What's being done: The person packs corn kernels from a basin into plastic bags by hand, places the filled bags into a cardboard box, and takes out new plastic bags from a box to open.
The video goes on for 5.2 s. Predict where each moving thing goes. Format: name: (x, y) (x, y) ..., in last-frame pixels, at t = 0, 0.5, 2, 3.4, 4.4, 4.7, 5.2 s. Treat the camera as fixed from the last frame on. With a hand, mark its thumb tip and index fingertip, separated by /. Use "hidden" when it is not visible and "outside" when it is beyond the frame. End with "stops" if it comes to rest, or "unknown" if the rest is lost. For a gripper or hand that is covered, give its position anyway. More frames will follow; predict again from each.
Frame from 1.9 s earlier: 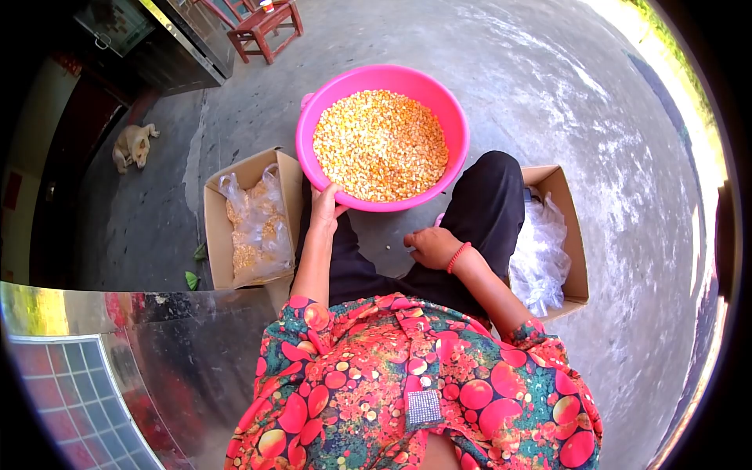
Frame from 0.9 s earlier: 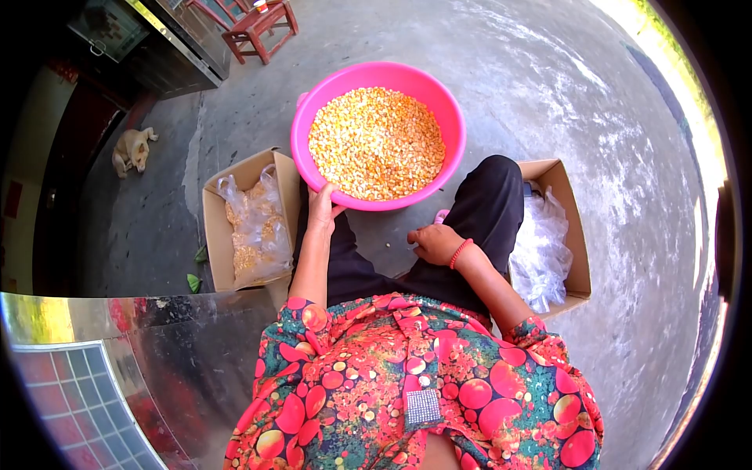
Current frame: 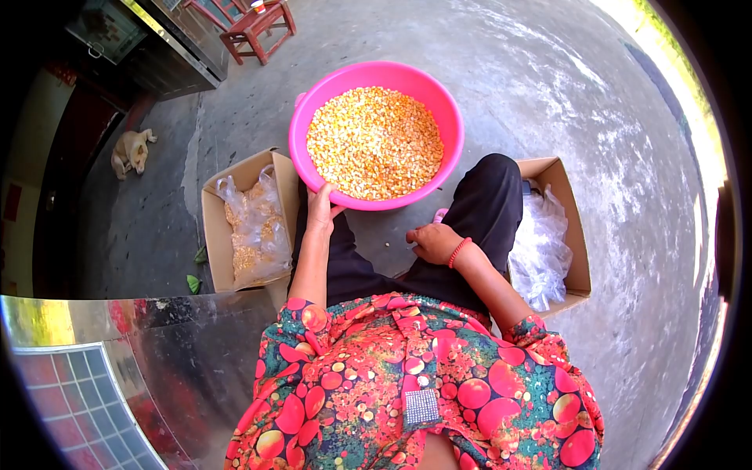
left hand: (334, 184)/(324, 172) (334, 183)/(326, 172) (333, 182)/(324, 173) (402, 138)/(401, 95) (398, 186)/(405, 183) stops
right hand: (417, 249)/(413, 241) (417, 249)/(413, 241) (418, 249)/(413, 240) (368, 275)/(350, 243) (534, 284)/(542, 277) (513, 267)/(512, 267) (528, 279)/(527, 282)

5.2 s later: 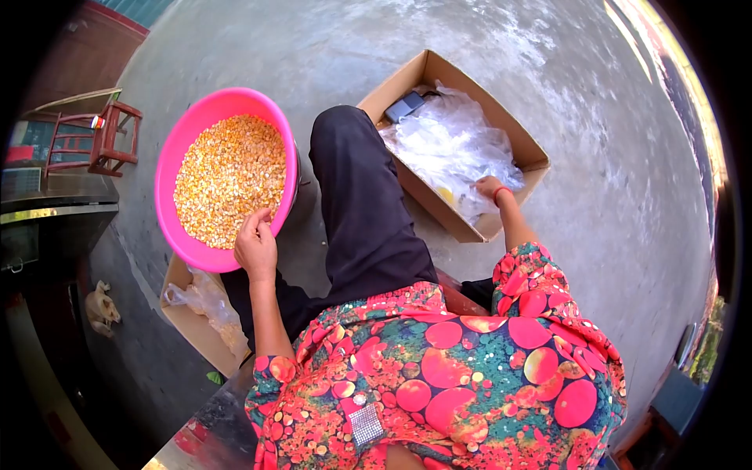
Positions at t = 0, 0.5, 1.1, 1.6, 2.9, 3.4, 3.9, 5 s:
clear plastic bag with yellow smiley face: (463, 195) (412, 67) (166, 201) (183, 217) (175, 268) (150, 290) (202, 241) (222, 250)
left hand: (260, 221)/(267, 212) (264, 207)/(255, 191) (167, 245)/(170, 223) (179, 247)/(163, 228) (173, 288)/(125, 255) (141, 312)/(120, 311) (240, 281)/(233, 266) (190, 283)/(196, 270)
right hand: (473, 186)/(475, 189) (432, 81)/(432, 81) (292, 177)/(284, 160) (269, 124)/(257, 114) (272, 136)/(270, 145) (263, 163)/(245, 157) (269, 195)/(241, 157) (289, 213)/(279, 205)

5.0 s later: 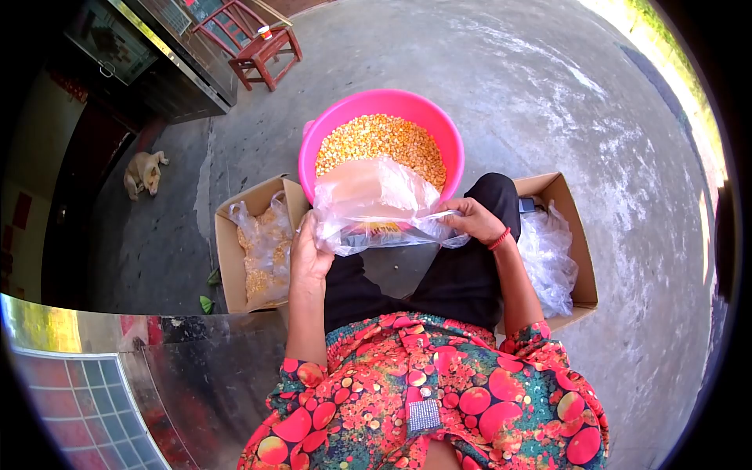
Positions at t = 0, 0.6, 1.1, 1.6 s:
clear plastic bag with yellow smiley face: (378, 209) (400, 214) (400, 222) (393, 224)
left hand: (309, 212)/(322, 207) (358, 228)/(362, 220) (362, 227)/(366, 220) (337, 212)/(351, 224)
right hand: (441, 222)/(433, 212) (469, 190)/(461, 190) (464, 190)/(452, 197) (450, 204)/(441, 211)

